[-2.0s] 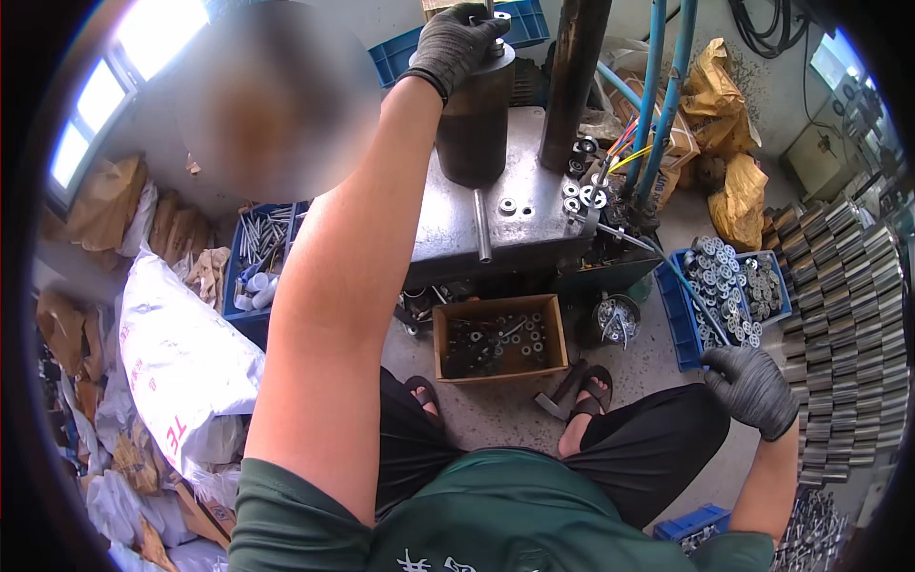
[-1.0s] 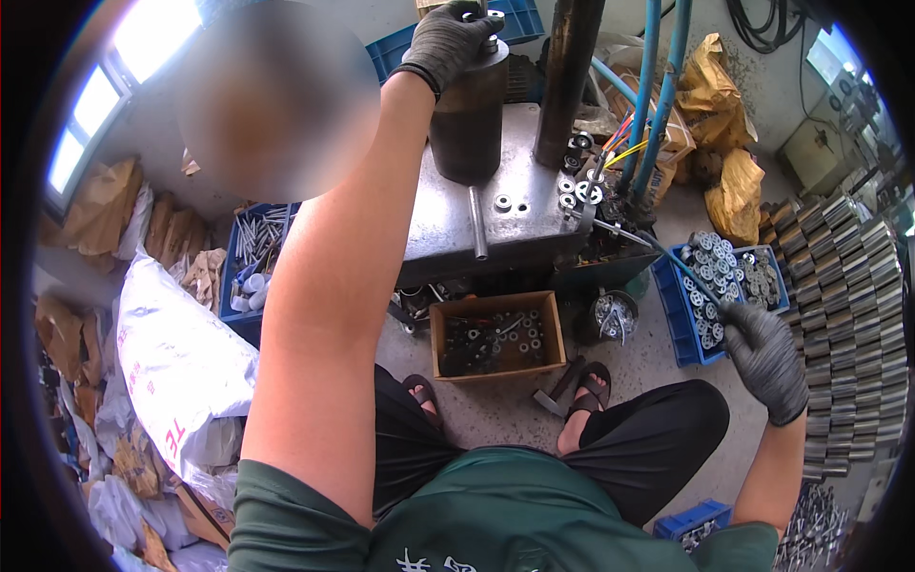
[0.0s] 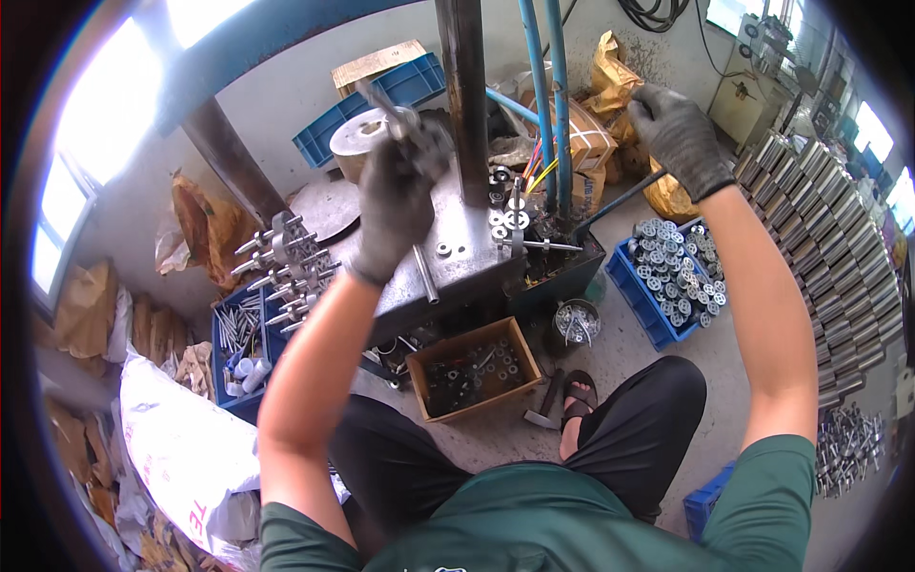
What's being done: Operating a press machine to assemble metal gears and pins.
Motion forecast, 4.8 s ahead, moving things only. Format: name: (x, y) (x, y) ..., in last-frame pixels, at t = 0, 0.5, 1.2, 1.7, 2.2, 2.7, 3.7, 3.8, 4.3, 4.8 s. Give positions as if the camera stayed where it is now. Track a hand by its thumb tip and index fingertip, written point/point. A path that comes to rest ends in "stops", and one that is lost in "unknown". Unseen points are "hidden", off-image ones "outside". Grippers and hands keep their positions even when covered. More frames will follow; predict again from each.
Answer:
press lever with ball knob: (636, 190) (647, 257) stops
steel shaft with gear: (402, 124) (499, 383) (488, 365) (478, 353) (486, 362) (495, 362) (493, 352) stops
left hand: (446, 167)/(423, 130) (496, 369)/(508, 345) (502, 372)/(500, 342) (484, 368)/(478, 331) (487, 361)/(480, 327) (495, 357)/(486, 327) (487, 361)/(488, 322) (491, 363)/(493, 325) (492, 370)/(489, 325) (496, 374)/(499, 334)
right hand: (634, 101)/(640, 99) (549, 343)/(548, 315) (506, 328)/(475, 336) (514, 326)/(489, 328) (502, 336)/(482, 361) (513, 355)/(489, 364) (508, 368)/(501, 340) (509, 372)/(501, 344) (508, 378)/(500, 341) (514, 379)/(507, 343)

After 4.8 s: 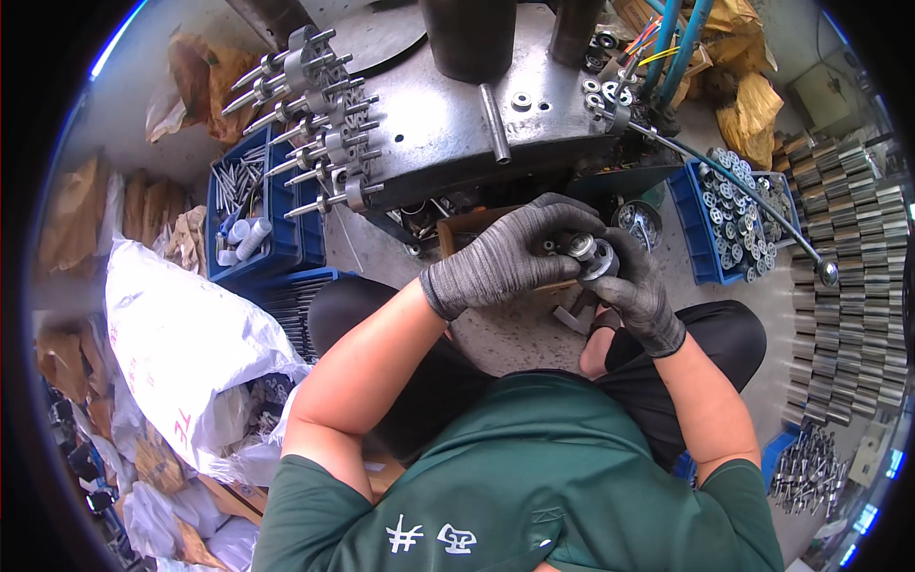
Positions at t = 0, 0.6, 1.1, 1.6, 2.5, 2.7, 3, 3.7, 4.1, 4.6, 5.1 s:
steel shaft with gear: (592, 257) (565, 232) (592, 130) (597, 124) stops
steel shaft with gear: (340, 197) (340, 197) (340, 197) (340, 197) (343, 189) (378, 200) (446, 194) (480, 184) (506, 171) (487, 47) outside
small metal ring gear: (522, 100) (522, 100) (522, 100) (522, 100) (522, 100) (521, 101) (521, 79) outside outside outside outside
left hand: (585, 278)/(595, 227) (561, 210)/(552, 198) (544, 182)/(544, 171) (440, 176)/(446, 177) (352, 165)/(359, 176) (411, 180)/(409, 186) (489, 186)/(474, 180) (522, 188)/(516, 185) (535, 187)/(534, 167) (516, 86)/(496, 54) outside
right hand: (598, 287)/(589, 237) (582, 281)/(564, 265) (623, 168)/(618, 181) (630, 178)/(634, 187) (548, 132)/(542, 114) (526, 112)/(528, 98) (520, 84)/(523, 74) outside outside (574, 255)/(568, 235) (568, 271)/(542, 242)

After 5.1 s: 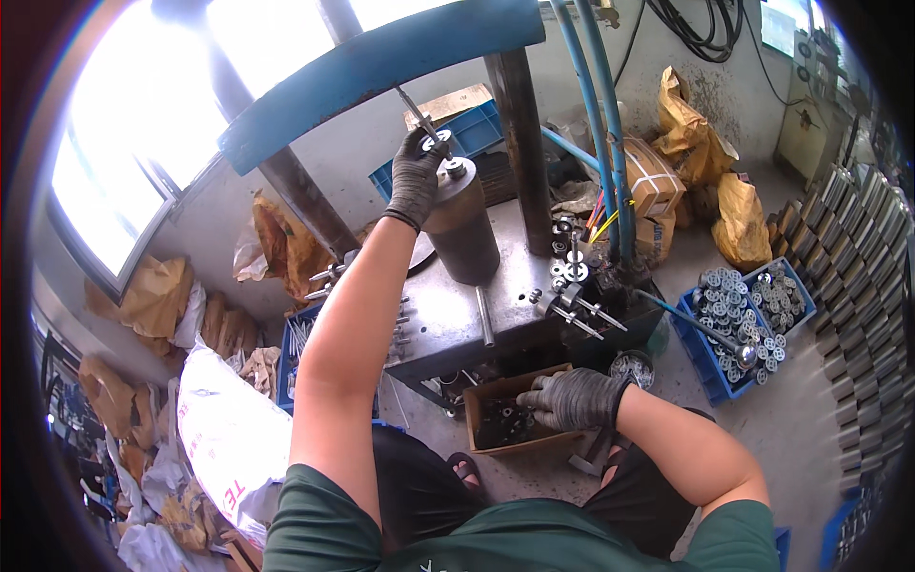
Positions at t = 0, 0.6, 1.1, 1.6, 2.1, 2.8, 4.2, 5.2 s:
press lever with ball knob: (693, 320) (693, 320) (681, 311) (675, 339) (673, 335) (688, 256) (672, 330) (686, 230)
left hand: (444, 143)/(434, 126) (455, 144)/(443, 127) (469, 141)/(453, 123) (470, 142)/(454, 124) (471, 144)/(454, 125) (469, 140)/(464, 136) stops
right hand: (540, 417)/(524, 398) (568, 437)/(553, 412) (713, 357)/(709, 331) (698, 414)/(703, 411) (699, 409)/(707, 407) (706, 170)/(706, 155) (708, 393)/(701, 380) (676, 132)/(682, 123)

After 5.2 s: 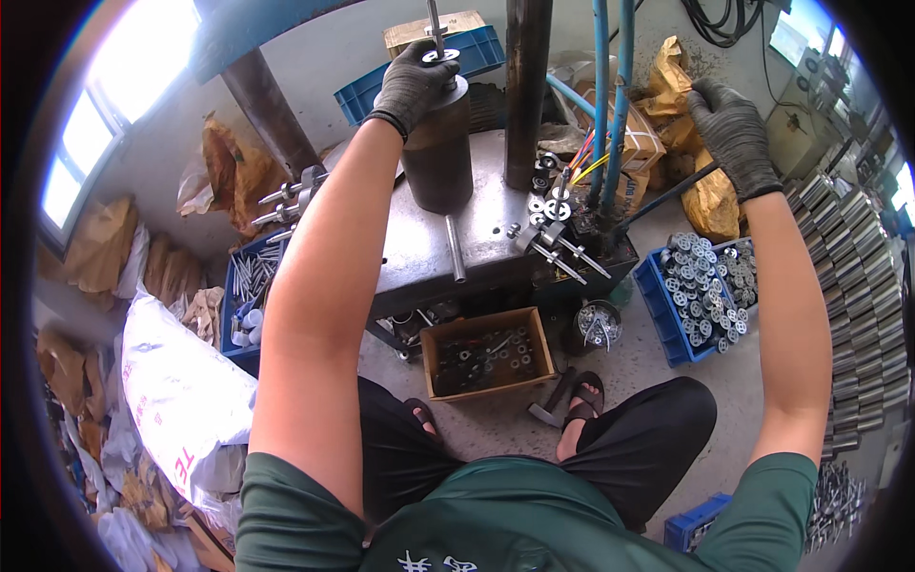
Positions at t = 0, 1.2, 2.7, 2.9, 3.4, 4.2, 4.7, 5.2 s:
press lever with ball knob: (679, 187) (674, 269) stops
steel shaft with gear: (439, 51) (523, 372) (489, 363) (486, 358) (495, 347) (745, 423) (678, 522) hidden
small metal ring gear: hidden (515, 351) hidden hidden hidden (762, 403) hidden hidden
left hand: (461, 62)/(451, 53) (514, 357)/(523, 333) (494, 359)/(495, 332) (483, 360)/(490, 330) (469, 334)/(470, 311) (464, 348)/(468, 342) (466, 360)/(468, 352) (462, 358)/(464, 348)
right hand: (691, 91)/(696, 86) (540, 327)/(502, 354) (507, 340)/(494, 339) (491, 329)/(472, 340) (522, 325)/(516, 326) (777, 415)/(750, 399) (700, 529)/(695, 527) (700, 500)/(699, 498)

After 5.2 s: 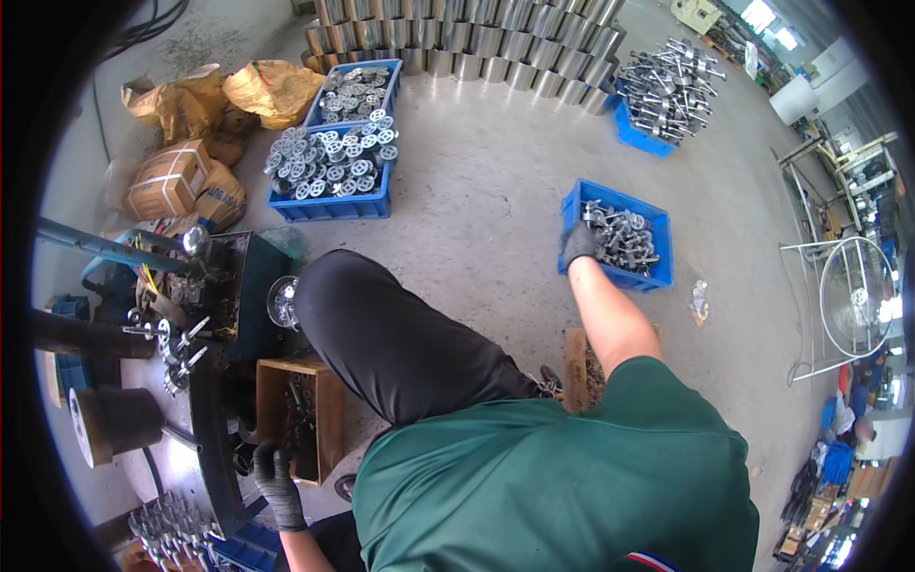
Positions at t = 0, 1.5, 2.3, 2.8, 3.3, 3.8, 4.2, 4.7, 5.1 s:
steel shaft with gear: hidden hidden hidden hidden hidden (164, 564) (161, 569) outside outside
left hand: (270, 480)/(264, 473) outside/(164, 568) (168, 566)/(163, 563) (169, 567)/(163, 564) (166, 563)/(161, 559) outside outside (163, 569)/(155, 569) outside
right hand: (537, 229)/(535, 230) (312, 467)/(303, 471) (310, 435)/(304, 433) (304, 458)/(302, 459) (311, 457)/(302, 452) (320, 466)/(311, 460) (319, 459)/(311, 455) (317, 466)/(309, 461) (295, 470)/(285, 471)

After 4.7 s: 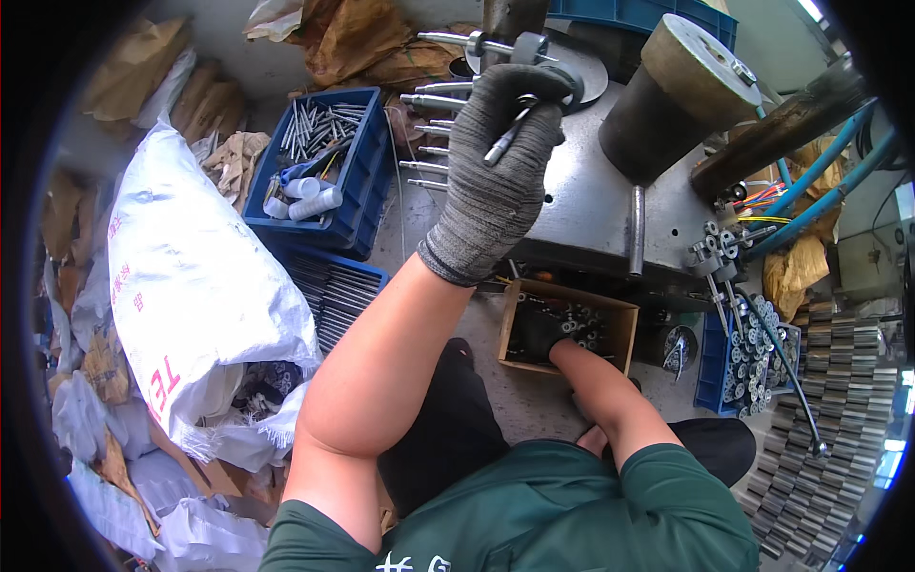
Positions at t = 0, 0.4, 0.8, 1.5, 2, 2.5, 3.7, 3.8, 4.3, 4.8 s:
steel shaft with gear: (532, 109) (603, 213) (570, 174) (619, 217) (634, 202) (611, 205) (602, 216) (601, 218) (606, 223) (603, 212)
small metal ring gear: hidden (567, 356) (628, 181) (703, 184) (763, 80) stops
left hand: (564, 114)/(563, 84) (619, 219)/(636, 198) (598, 147)/(596, 138) (605, 200)/(644, 182) (662, 206)/(632, 138) (615, 181)/(631, 198) (604, 223)/(627, 208) (603, 227)/(625, 212) (611, 229)/(628, 214) (608, 224)/(623, 207)
right hand: (515, 335)/(515, 320) (563, 358)/(560, 340) (609, 209)/(611, 192) (678, 196)/(681, 184) (751, 82)/(739, 67) (744, 73)/(730, 61) (678, 193)/(674, 189) (670, 183)/(667, 179) (669, 165)/(663, 143) (667, 206)/(670, 191)

